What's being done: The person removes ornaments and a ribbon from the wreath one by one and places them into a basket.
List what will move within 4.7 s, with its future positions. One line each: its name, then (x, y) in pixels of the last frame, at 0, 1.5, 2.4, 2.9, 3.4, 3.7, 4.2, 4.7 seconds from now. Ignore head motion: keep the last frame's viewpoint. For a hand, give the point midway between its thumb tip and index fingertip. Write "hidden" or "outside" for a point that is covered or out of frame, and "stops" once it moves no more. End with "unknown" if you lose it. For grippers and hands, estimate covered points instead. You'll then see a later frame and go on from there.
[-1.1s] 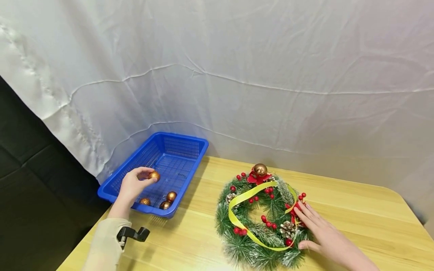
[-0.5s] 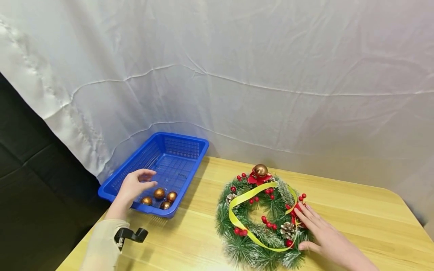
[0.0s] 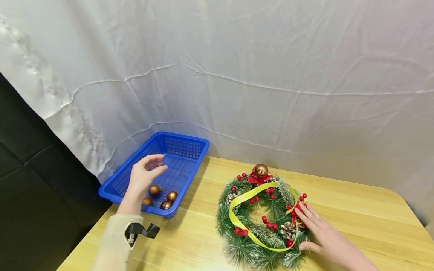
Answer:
shiny bronze ball ornament: (261, 171) (261, 171) (262, 169) (260, 164) (246, 156) (227, 150) (195, 160) (173, 164)
left hand: (168, 162) (262, 167) (263, 168) (259, 163) (244, 155) (225, 150) (191, 159) (170, 163)

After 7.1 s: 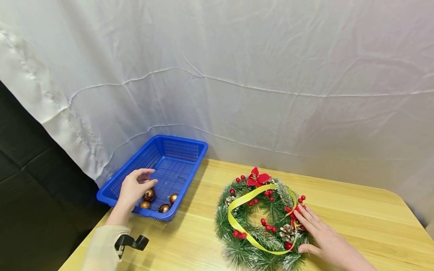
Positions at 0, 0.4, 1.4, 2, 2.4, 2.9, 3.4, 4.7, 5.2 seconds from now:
yellow ribbon: (238, 202) (238, 202) (238, 202) (238, 203) (234, 208) (232, 208) (235, 208) (232, 183) (214, 172)
left hand: (157, 175) (175, 169) (236, 203) (242, 212) (242, 211) (241, 207) (240, 207) (219, 175) (197, 163)

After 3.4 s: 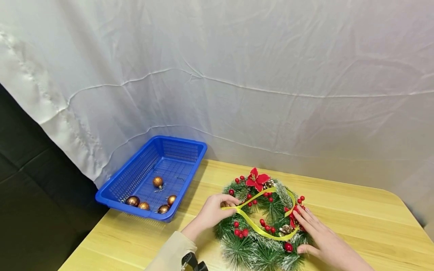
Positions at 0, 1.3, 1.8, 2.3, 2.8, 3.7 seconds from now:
yellow ribbon: (235, 209) (231, 184) (213, 172) (181, 167) (160, 164) (147, 181)
left hand: (240, 207) (218, 175) (196, 164) (165, 156) (139, 152) (133, 169)

